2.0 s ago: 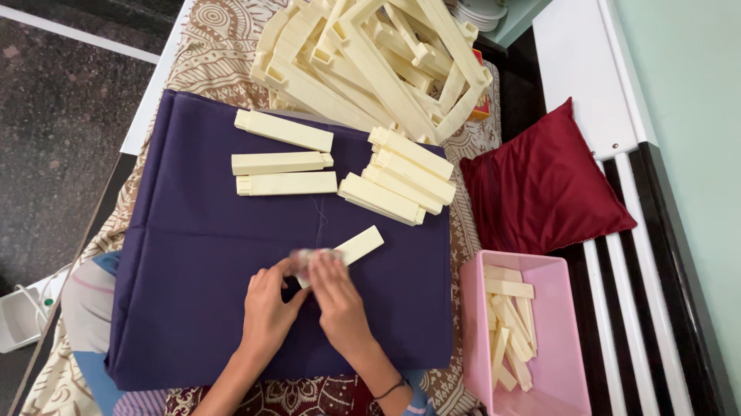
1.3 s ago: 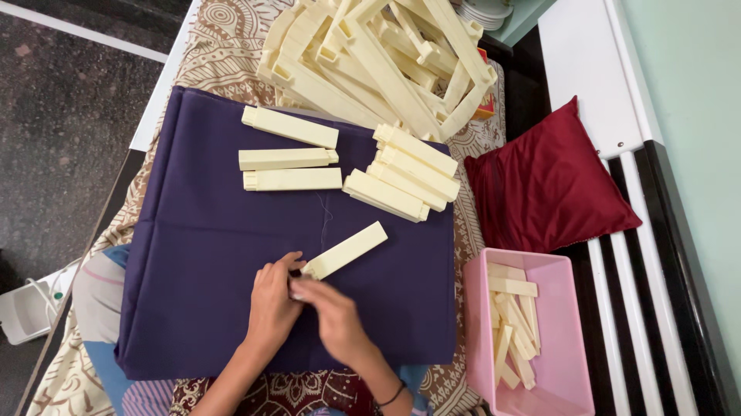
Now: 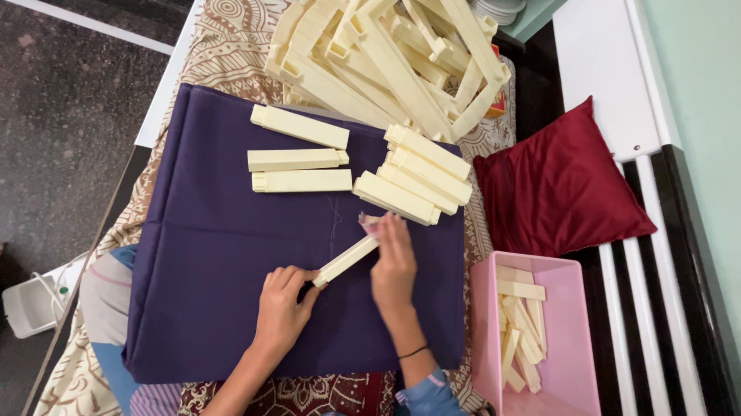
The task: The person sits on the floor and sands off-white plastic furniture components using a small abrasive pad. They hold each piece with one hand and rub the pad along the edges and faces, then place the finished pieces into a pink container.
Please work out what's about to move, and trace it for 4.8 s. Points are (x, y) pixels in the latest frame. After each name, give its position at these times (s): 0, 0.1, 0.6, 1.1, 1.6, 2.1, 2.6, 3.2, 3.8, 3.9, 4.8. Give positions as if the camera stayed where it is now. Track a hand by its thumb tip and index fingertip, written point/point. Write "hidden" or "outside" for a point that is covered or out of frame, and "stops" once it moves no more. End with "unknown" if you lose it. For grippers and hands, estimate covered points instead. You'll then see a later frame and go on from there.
small pinkish abrasive pad: (370, 224) (333, 244) (320, 255) (394, 227) (370, 226) (376, 216) (378, 217) (363, 270) (316, 262) (336, 248) (378, 222)
left hand: (318, 287)/(315, 275) (319, 286)/(315, 274) (316, 286)/(310, 268) (326, 284)/(314, 260) (322, 285)/(314, 263) (321, 287)/(312, 267) (323, 289)/(300, 249) (323, 282)/(315, 270) (320, 287)/(312, 275) stops
right hand: (384, 246)/(379, 220) (348, 263)/(345, 243) (342, 281)/(330, 259) (396, 248)/(396, 229) (373, 243)/(371, 229) (383, 230)/(382, 214) (385, 233)/(381, 216) (375, 259)/(366, 246) (324, 285)/(318, 274) (351, 259)/(349, 251) (380, 243)/(377, 233)

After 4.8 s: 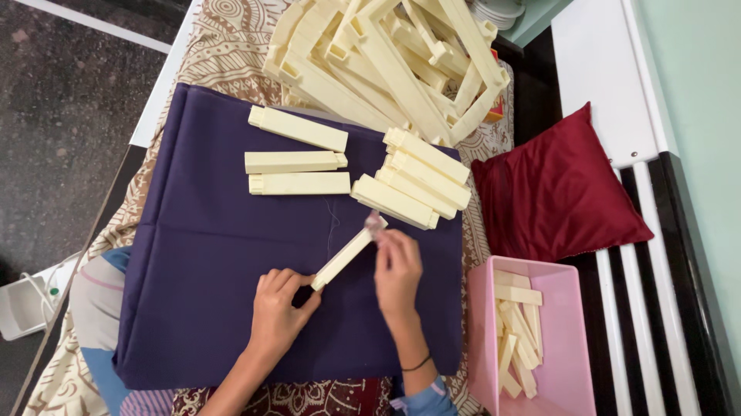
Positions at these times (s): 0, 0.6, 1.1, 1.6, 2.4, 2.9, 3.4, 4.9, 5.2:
small pinkish abrasive pad: (375, 224) (316, 266) (328, 254) (305, 276) (369, 217) (370, 223) (355, 227) (337, 239) (311, 265)
left hand: (318, 292)/(311, 281) (318, 294)/(310, 281) (317, 293)/(308, 281) (315, 291)/(307, 264) (318, 287)/(310, 266) (320, 286)/(310, 266) (319, 286)/(310, 266) (317, 286)/(309, 274) (312, 287)/(306, 275)
right hand: (377, 245)/(375, 236) (335, 273)/(320, 258) (346, 257)/(333, 245) (320, 292)/(309, 274) (375, 236)/(373, 211) (375, 247)/(371, 221) (366, 247)/(356, 224) (353, 254)/(343, 234) (326, 279)/(316, 263)

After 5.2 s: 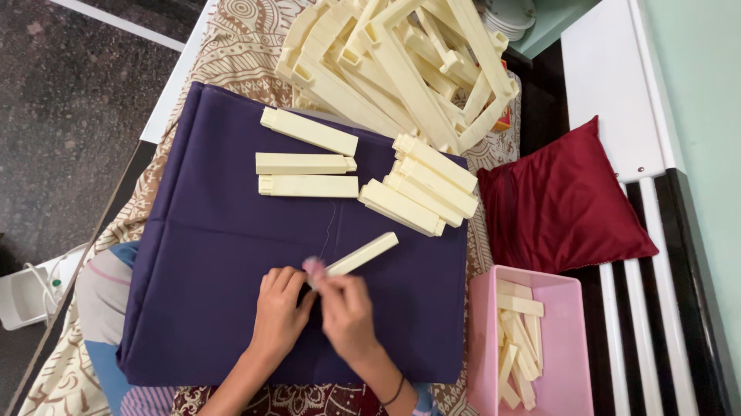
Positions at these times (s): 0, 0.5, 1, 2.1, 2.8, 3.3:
off-white plastic square tube: (355, 259) (356, 260) (345, 255) (343, 252) (340, 252) (350, 266)
small pinkish abrasive pad: (314, 269) (311, 269) (324, 257) (316, 254) (379, 223) (379, 237)
left hand: (313, 291)/(308, 278) (311, 290)/(307, 279) (316, 284)/(309, 267) (315, 289)/(300, 254) (315, 290)/(299, 254) (321, 296)/(313, 270)
right hand: (328, 284)/(319, 267) (332, 283)/(321, 262) (332, 276)/(327, 260) (335, 273)/(324, 257) (386, 234)/(385, 225) (387, 257)/(388, 239)

